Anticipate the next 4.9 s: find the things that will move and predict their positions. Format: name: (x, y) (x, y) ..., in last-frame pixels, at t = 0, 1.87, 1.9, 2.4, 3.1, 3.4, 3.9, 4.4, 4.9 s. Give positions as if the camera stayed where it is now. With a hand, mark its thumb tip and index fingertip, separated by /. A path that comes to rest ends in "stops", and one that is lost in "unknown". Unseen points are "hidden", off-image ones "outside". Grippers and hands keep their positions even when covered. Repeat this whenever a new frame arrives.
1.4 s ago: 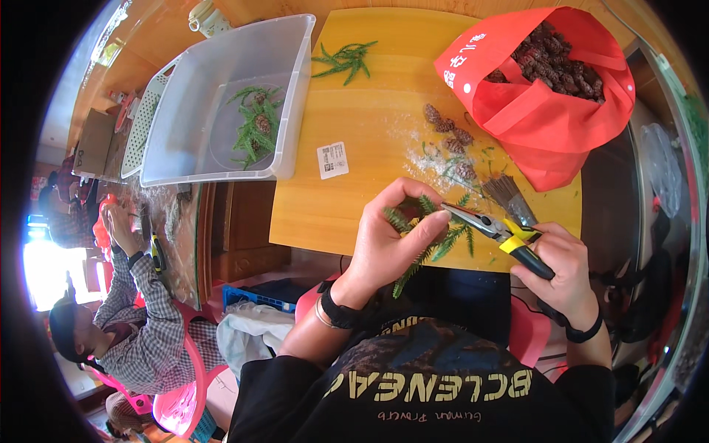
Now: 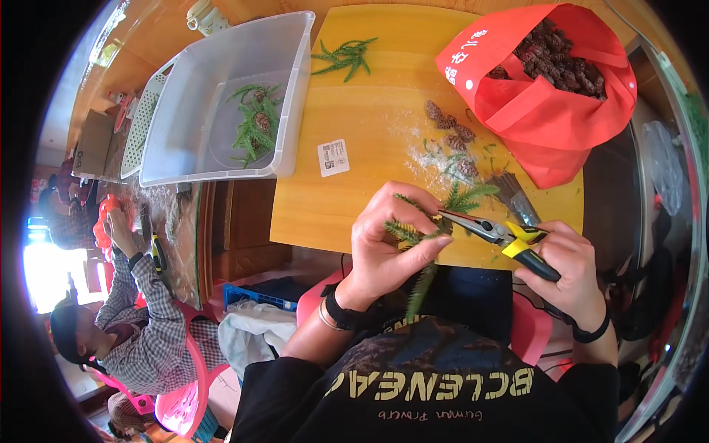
yellow and black needle-nose pliers: (513, 240) (522, 239) (522, 239) (525, 245) (527, 266) (532, 277) (529, 280) (537, 301) (534, 232)
small pine wreath with pine cone: (434, 230) (440, 239) (440, 239) (440, 241) (443, 254) (446, 261) (435, 252) (439, 257) (441, 245)
left hand: (441, 238)/(431, 230) (444, 244)/(431, 226) (444, 244)/(431, 227) (441, 247)/(433, 236) (442, 267)/(432, 259) (448, 277)/(439, 268) (443, 270)/(431, 251) (430, 267)/(413, 240) (437, 245)/(436, 216)
right hand: (518, 274)/(541, 263) (525, 282)/(548, 262) (526, 282)/(549, 262) (533, 284)/(561, 266) (559, 287)/(557, 289) (566, 266)/(568, 290) (568, 295)/(584, 305) (570, 334)/(568, 331) (543, 285)/(560, 255)

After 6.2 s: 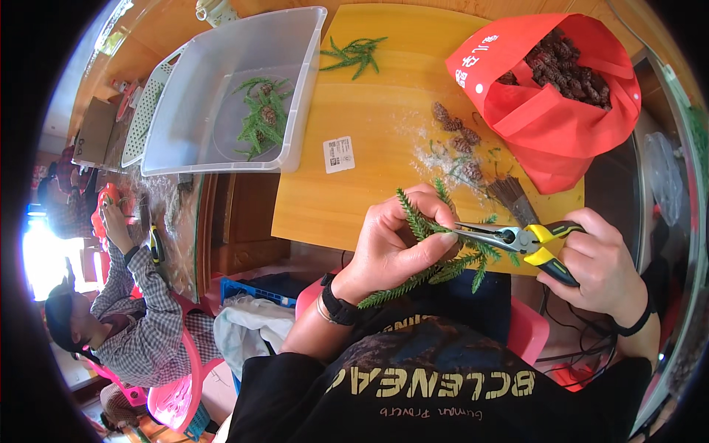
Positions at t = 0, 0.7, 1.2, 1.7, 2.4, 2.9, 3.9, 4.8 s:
yellow and black needle-nose pliers: (530, 241) (530, 241) (535, 233) (529, 244) (529, 245) (530, 250) (537, 240) (531, 258)
small pine wreath with pine cone: (448, 250) (452, 251) (456, 271) (450, 279) (456, 277) (456, 283) (459, 269) (447, 291)
left hand: (451, 237)/(450, 232) (451, 233)/(450, 227) (452, 249)/(453, 236) (453, 256)/(455, 247) (457, 260)/(453, 243) (459, 268)/(455, 254) (463, 255)/(456, 243) (455, 273)/(447, 268)
right hand: (546, 278)/(569, 264) (548, 278)/(571, 267) (546, 276)/(556, 248) (537, 273)/(551, 255) (540, 283)/(553, 259) (538, 276)/(553, 256) (543, 283)/(549, 255) (540, 282)/(561, 261)

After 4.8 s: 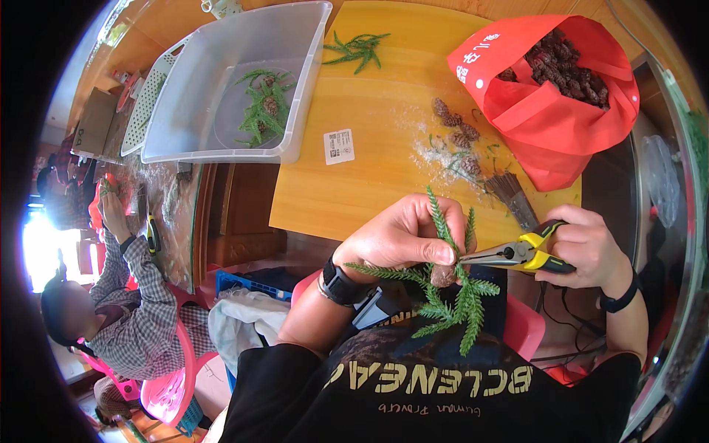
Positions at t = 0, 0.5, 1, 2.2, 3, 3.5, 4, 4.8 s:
yellow and black needle-nose pliers: (528, 251) (531, 241) (530, 248) (527, 241) (526, 244) (529, 237) (530, 240) (569, 227)
small pine wreath with pine cone: (445, 278) (454, 265) (453, 269) (449, 273) (454, 254) (454, 242) (454, 245) (431, 198)
left hand: (455, 260)/(446, 256) (459, 246)/(455, 235) (458, 246)/(456, 238) (454, 248)/(452, 237) (456, 237)/(453, 228) (458, 229)/(451, 218) (459, 230)/(452, 221) (408, 171)/(410, 165)
right hand: (537, 275)/(559, 255) (537, 279)/(551, 249) (537, 282)/(552, 256) (534, 280)/(548, 251) (536, 293)/(542, 259) (536, 285)/(536, 253) (534, 280)/(551, 263) (560, 266)/(559, 253)

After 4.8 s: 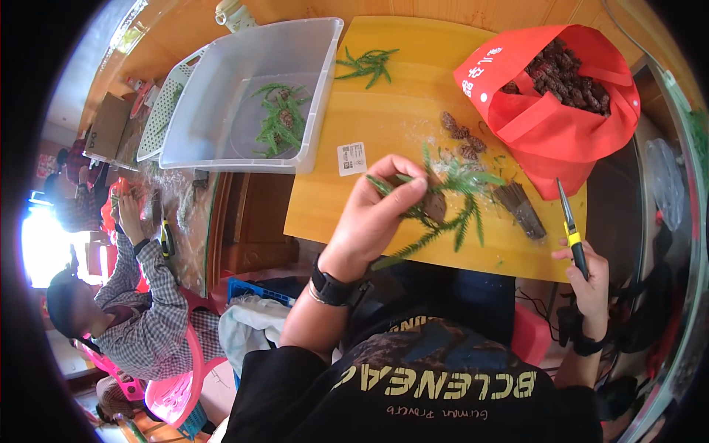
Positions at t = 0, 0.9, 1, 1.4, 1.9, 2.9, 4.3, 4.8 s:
yellow and black needle-nose pliers: (572, 233) (556, 208) (524, 184) (519, 142) (543, 149) (508, 157) (557, 235) hidden
small pine wreath with pine cone: (438, 207) (401, 168) (428, 187) (459, 204) (417, 160) (464, 213) (289, 122) (289, 122)
left hand: (416, 182)/(418, 177) (357, 150)/(354, 142) (394, 171)/(390, 162) (442, 222)/(434, 207) (378, 171)/(366, 161) (449, 224)/(442, 209) (383, 147)/(392, 149) (369, 164)/(383, 158)
right hand: (564, 271)/(562, 259) (546, 253)/(553, 251) (516, 242)/(527, 234) (488, 197)/(505, 196) (531, 201)/(531, 187) (484, 240)/(510, 206) (557, 268)/(568, 265) (452, 174)/(446, 142)

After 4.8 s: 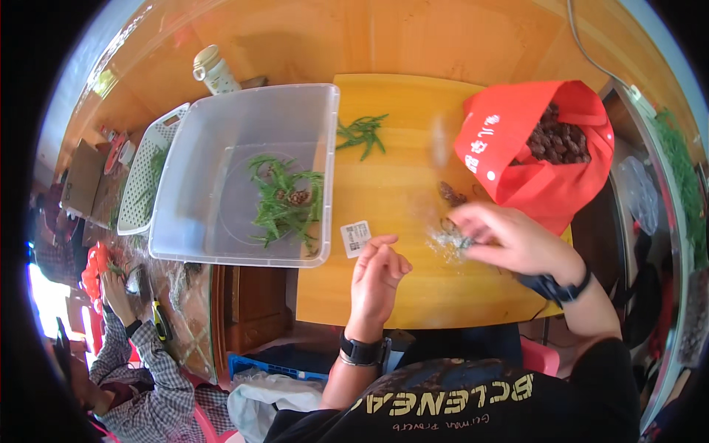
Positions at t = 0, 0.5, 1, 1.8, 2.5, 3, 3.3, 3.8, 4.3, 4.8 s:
green pine sprig ring: (361, 133) (372, 125) (437, 218) (462, 272) (452, 280) (454, 279) (459, 276) (475, 274) (481, 290) (488, 298)
left hand: (382, 246)/(394, 238) (389, 248)/(400, 244) (404, 252)/(396, 225) (449, 279)/(448, 267) (441, 281)/(447, 266) (445, 282)/(452, 268) (447, 282)/(454, 271) (455, 275)/(447, 258) (470, 286)/(458, 261) (474, 284)/(474, 269)
right hand: (469, 252)/(458, 221) (356, 159)/(357, 135) (460, 220)/(436, 189) (475, 263)/(474, 248) (474, 265)/(464, 253) (469, 261)/(465, 252) (475, 255)/(470, 253) (490, 269)/(483, 261) (491, 283)/(483, 270) (494, 287)/(485, 280)

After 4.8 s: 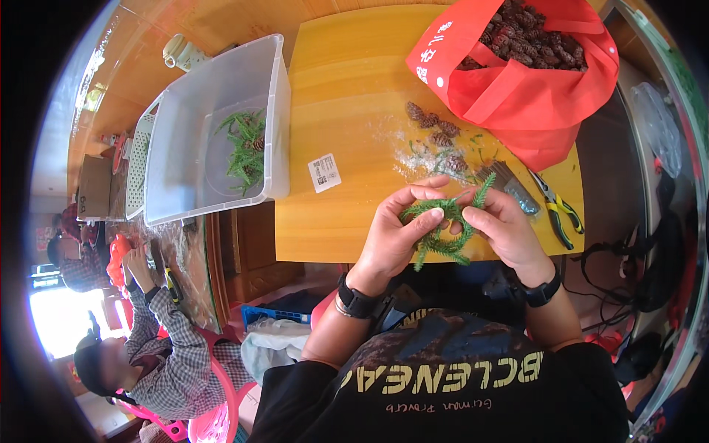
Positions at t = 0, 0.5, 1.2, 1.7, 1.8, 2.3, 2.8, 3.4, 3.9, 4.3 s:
yellow and black needle-nose pliers: (556, 206) (552, 203) (558, 204) (524, 205) (518, 208) (513, 208) (495, 213) (489, 221) (485, 216) (489, 220)
green pine sprig ring: (448, 226) (435, 216) (425, 221) (442, 233) (441, 233) (437, 231) (441, 244) (433, 260) stops
left hand: (437, 209)/(439, 193) (433, 214)/(428, 198) (422, 211)/(418, 188) (440, 218)/(433, 201) (438, 220)/(431, 203) (436, 220)/(429, 205) (430, 237)/(434, 216) (433, 239)/(435, 221) (435, 233)/(439, 220) (435, 242)/(435, 223)
right hand: (465, 214)/(453, 205) (553, 225)/(560, 191) (565, 226)/(581, 224) (535, 239)/(551, 230) (527, 239)/(542, 230) (523, 235)/(532, 226) (514, 230)/(525, 224) (512, 238)/(520, 231) (504, 242)/(515, 232) (513, 239)/(522, 224)

